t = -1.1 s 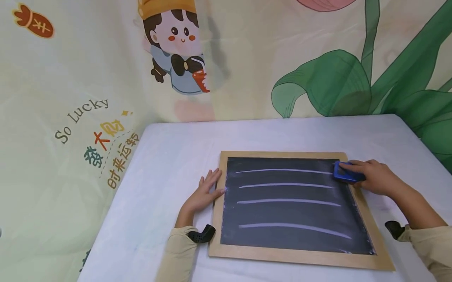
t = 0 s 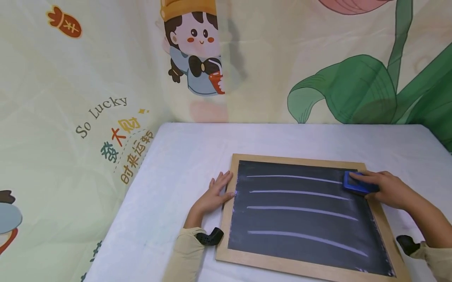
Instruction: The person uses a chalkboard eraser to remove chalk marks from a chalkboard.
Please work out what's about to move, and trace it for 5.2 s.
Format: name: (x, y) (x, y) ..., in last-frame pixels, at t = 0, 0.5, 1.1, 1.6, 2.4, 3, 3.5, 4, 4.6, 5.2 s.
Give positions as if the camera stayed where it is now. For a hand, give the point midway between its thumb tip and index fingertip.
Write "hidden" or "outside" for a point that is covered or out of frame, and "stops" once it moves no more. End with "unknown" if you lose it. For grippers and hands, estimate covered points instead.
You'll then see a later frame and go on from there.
blue chalkboard eraser: (361, 183) (336, 179) (311, 177) (291, 176) (265, 176) (254, 177) (266, 175) (318, 177) (344, 178) (346, 192)
right hand: (356, 186) (331, 182) (306, 179) (286, 177) (260, 177) (243, 178) (256, 178) (308, 180) (336, 181) (339, 195)

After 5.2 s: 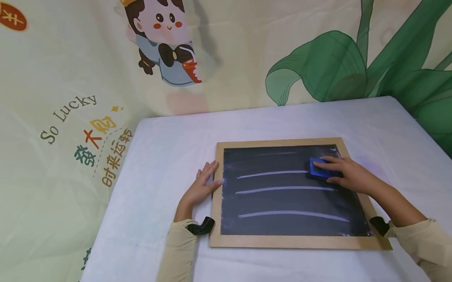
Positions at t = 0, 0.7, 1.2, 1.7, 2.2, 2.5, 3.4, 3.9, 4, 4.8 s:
blue chalkboard eraser: (326, 168) (318, 169) (299, 168) (277, 167) (263, 168) (256, 169) (238, 171) (237, 171) (237, 172) (249, 172)
right hand: (320, 172) (311, 173) (291, 172) (270, 172) (256, 173) (248, 173) (228, 175) (225, 174) (224, 174) (239, 175)

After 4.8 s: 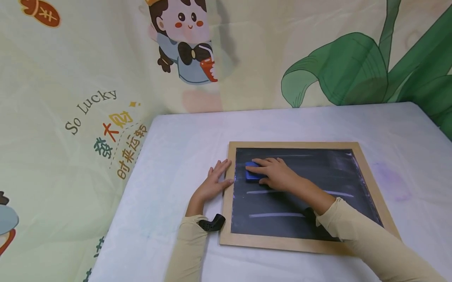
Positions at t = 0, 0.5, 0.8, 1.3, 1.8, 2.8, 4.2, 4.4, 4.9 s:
blue chalkboard eraser: (262, 172) (291, 170) (309, 170) (339, 168) (340, 173) (338, 184) (284, 179) (279, 178) (264, 179)
right hand: (251, 175) (281, 174) (300, 173) (331, 170) (332, 176) (329, 188) (274, 183) (268, 183) (253, 182)

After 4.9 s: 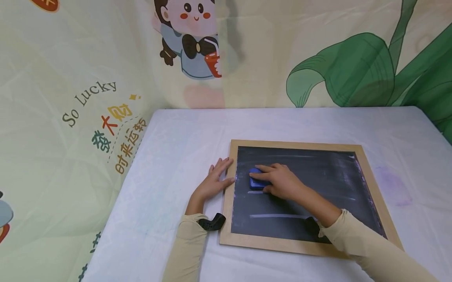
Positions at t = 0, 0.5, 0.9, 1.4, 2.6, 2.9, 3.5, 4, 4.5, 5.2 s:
blue chalkboard eraser: (267, 179) (252, 180) (253, 181) (264, 187) (344, 194) (348, 196) (350, 203) (357, 228) stops
right hand: (255, 182) (240, 185) (240, 185) (253, 191) (335, 199) (340, 199) (342, 208) (348, 232) (344, 231) (342, 229)

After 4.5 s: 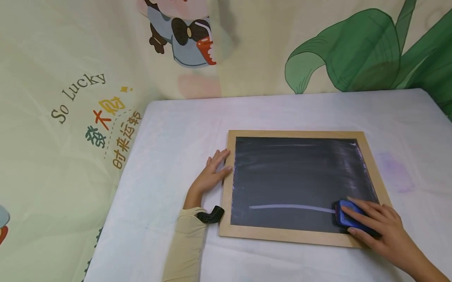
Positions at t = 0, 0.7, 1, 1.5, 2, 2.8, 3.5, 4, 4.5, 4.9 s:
blue chalkboard eraser: (357, 216) (356, 215) (351, 213) (329, 204) (312, 201) (281, 198) (262, 198) (253, 196) (254, 197) (261, 198)
right hand: (345, 220) (342, 219) (337, 216) (314, 209) (294, 205) (263, 203) (242, 203) (232, 203) (234, 203) (242, 204)

